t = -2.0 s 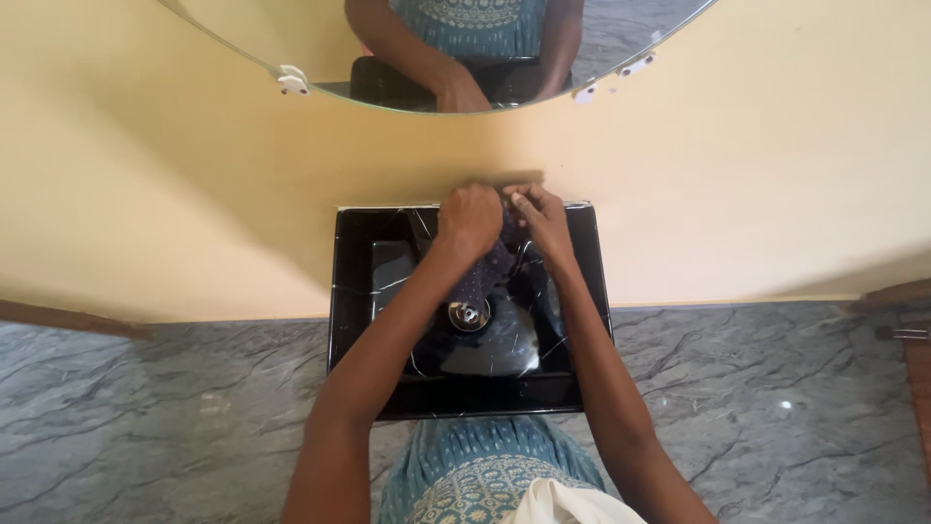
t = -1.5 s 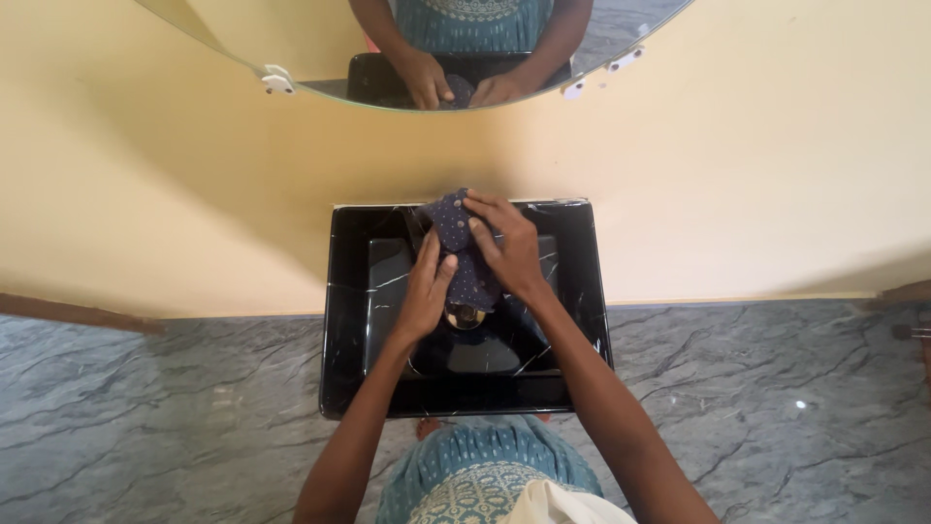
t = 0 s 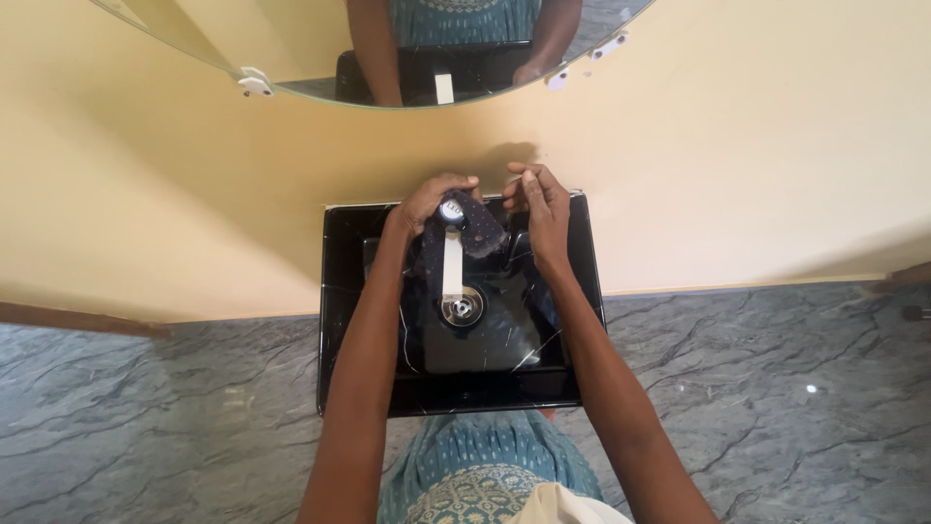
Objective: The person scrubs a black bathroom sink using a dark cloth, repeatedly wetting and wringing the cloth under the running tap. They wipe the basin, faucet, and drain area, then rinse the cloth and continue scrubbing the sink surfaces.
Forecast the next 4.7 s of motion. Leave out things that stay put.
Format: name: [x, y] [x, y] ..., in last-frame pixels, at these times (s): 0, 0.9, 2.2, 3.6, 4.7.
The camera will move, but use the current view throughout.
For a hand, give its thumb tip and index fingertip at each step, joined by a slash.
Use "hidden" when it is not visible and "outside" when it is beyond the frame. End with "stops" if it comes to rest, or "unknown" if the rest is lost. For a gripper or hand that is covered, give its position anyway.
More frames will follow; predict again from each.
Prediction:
dark dotted cloth: [468, 226] [455, 195] [472, 216] [466, 213] [463, 186]
left hand: [473, 178]/[479, 199] [473, 227]/[479, 206] [442, 246]/[469, 233] [462, 180]/[472, 177] [478, 202]/[483, 204]
right hand: [529, 173]/[509, 169] [522, 178]/[504, 175] [524, 180]/[506, 178] [509, 188]/[493, 188] [502, 195]/[489, 194]

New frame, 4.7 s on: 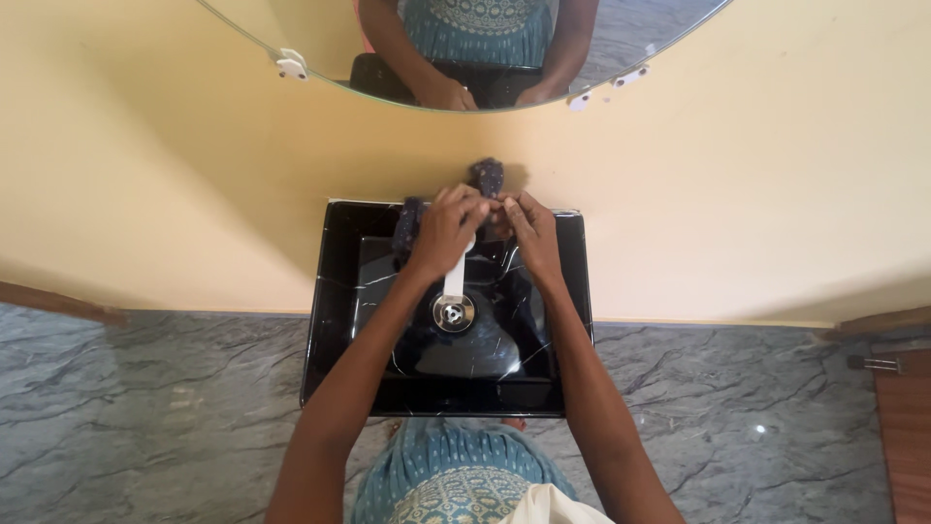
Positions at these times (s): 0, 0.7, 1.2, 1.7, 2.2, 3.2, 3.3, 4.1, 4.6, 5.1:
dark dotted cloth: [473, 189] [457, 207] [464, 273] [460, 295] [438, 204] [451, 230] [452, 232] [438, 228] [429, 219] [443, 214]
left hand: [486, 206]/[489, 209] [446, 221]/[440, 211] [462, 258]/[459, 264] [440, 279]/[443, 274] [441, 221]/[438, 199] [499, 200]/[480, 206] [499, 184]/[494, 203] [429, 239]/[437, 206] [418, 248]/[423, 234] [448, 234]/[464, 217]
right hand: [510, 202]/[496, 200] [494, 210]/[487, 197] [485, 243]/[479, 249] [474, 237]/[475, 218] [529, 201]/[523, 193] [535, 196]/[526, 192] [535, 195]/[527, 190] [542, 195]/[534, 191] [547, 191]/[538, 189] [543, 197]/[533, 195]

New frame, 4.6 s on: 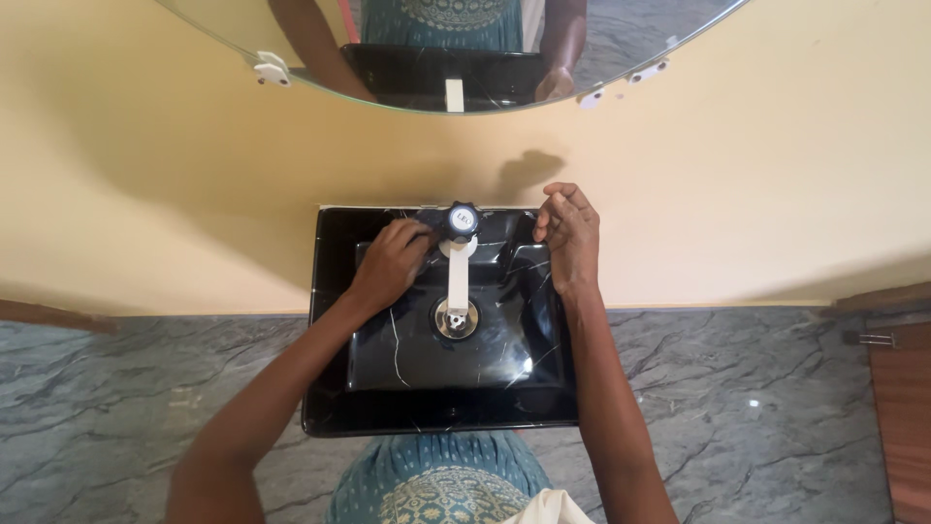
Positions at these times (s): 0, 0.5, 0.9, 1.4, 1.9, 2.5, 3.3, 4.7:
dark dotted cloth: [432, 224] [445, 218] [413, 222] [423, 219] [427, 224] [445, 307] [455, 266] [473, 277]
left hand: [422, 255]/[427, 241] [451, 238]/[467, 220] [402, 267]/[412, 220] [428, 267]/[426, 224] [442, 271]/[432, 226] [443, 273]/[447, 264] [432, 250]/[430, 243] [455, 246]/[448, 215]
right hand: [557, 194]/[546, 191] [552, 200]/[541, 197] [537, 204]/[527, 202] [494, 236]/[498, 227] [477, 254]/[485, 249] [473, 292]/[470, 272] [489, 238]/[495, 235] [475, 288]/[475, 279]

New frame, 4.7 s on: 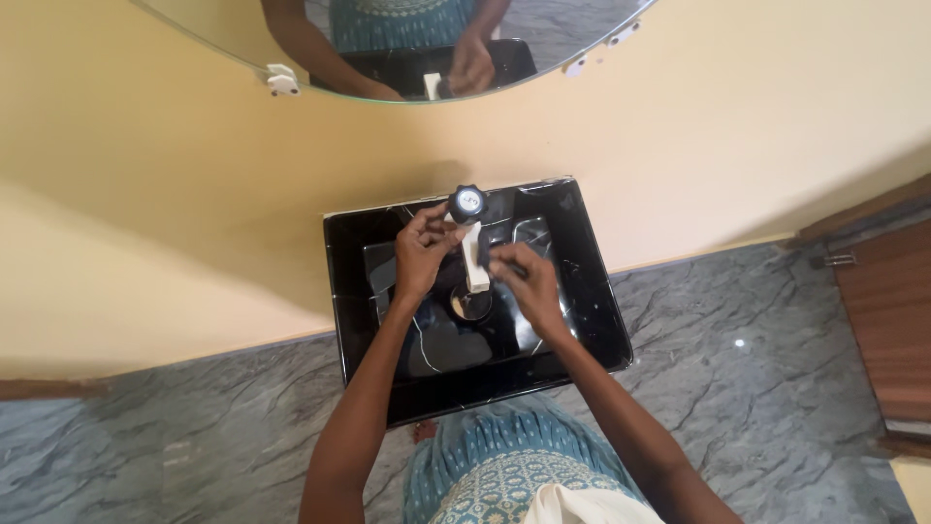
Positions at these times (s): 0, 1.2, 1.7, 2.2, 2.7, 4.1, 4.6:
dark dotted cloth: [487, 259] hidden [498, 269] [479, 294] [464, 271] [473, 249] [477, 249]
left hand: [464, 232]/[452, 204] [446, 225]/[455, 215] [489, 271]/[489, 260] [487, 256]/[481, 264] [447, 231]/[434, 237] [449, 233]/[448, 225] [459, 239]/[456, 232]
right hand: [492, 268]/[489, 260] [474, 288]/[456, 263] [519, 244]/[521, 242] [500, 269]/[505, 277] [486, 276]/[487, 256] [491, 225]/[489, 213] [491, 238]/[487, 228]

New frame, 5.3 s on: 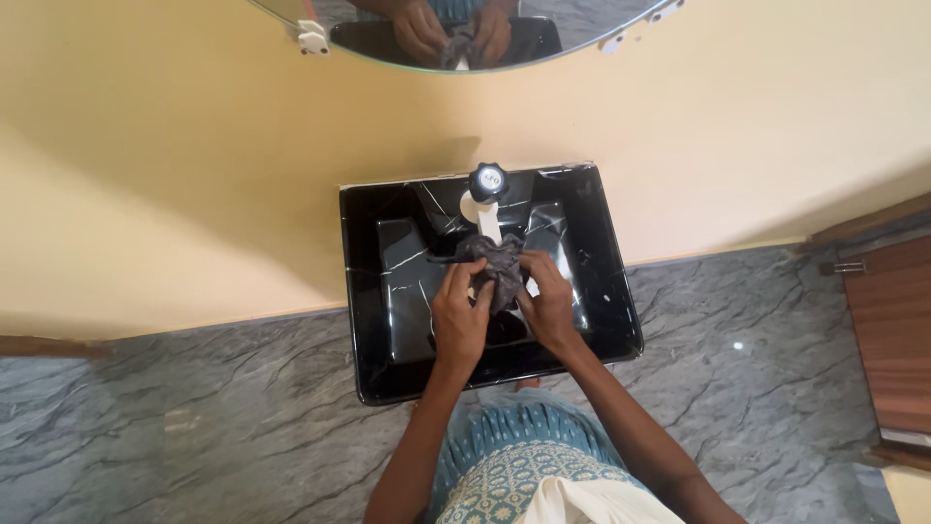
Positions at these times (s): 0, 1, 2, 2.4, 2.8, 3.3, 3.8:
dark dotted cloth: [496, 265] [492, 276] [508, 271] [496, 264] [498, 256] [471, 266] [498, 254]
left hand: [492, 280]/[481, 262] [481, 282]/[480, 272] [480, 230]/[484, 218] [479, 229]/[479, 219] stops
right hand: [512, 281]/[513, 258] [514, 281]/[501, 256] [502, 290]/[493, 276] [494, 287]/[484, 278] [491, 274]/[491, 270] [482, 287]/[469, 276] [504, 246]/[494, 233]

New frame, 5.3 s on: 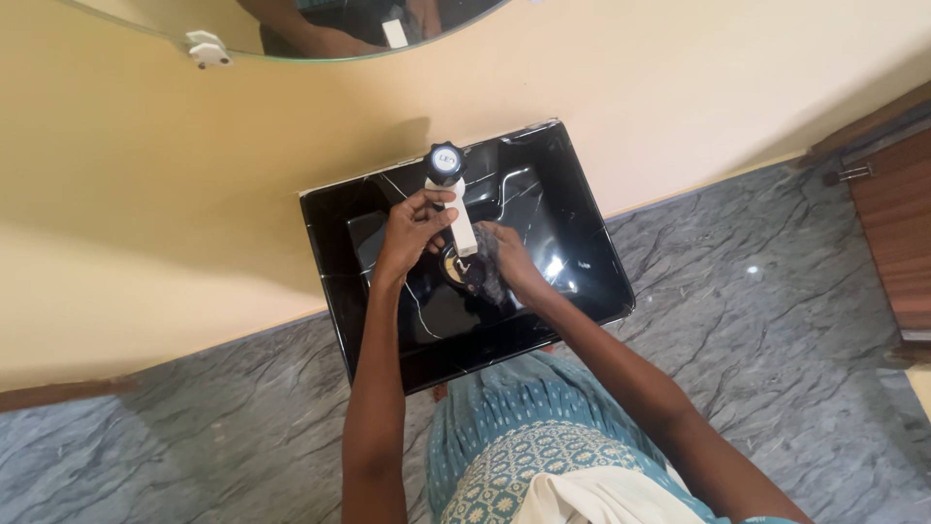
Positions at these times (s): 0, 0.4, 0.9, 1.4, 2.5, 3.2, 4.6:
dark dotted cloth: [489, 268] [487, 270] [474, 273] [493, 262] [531, 283] [536, 295] [470, 183]
left hand: [456, 211]/[453, 199] [458, 214]/[455, 201] [459, 213]/[456, 198] [446, 214]/[440, 203] [480, 259]/[447, 259] [467, 265]/[454, 247] [452, 180]/[419, 160]
right hand: [476, 230]/[461, 236] [477, 230]/[460, 238] [469, 310]/[451, 294] [487, 306]/[479, 291] [533, 286]/[521, 274] [535, 291]/[523, 282] [482, 200]/[462, 184]

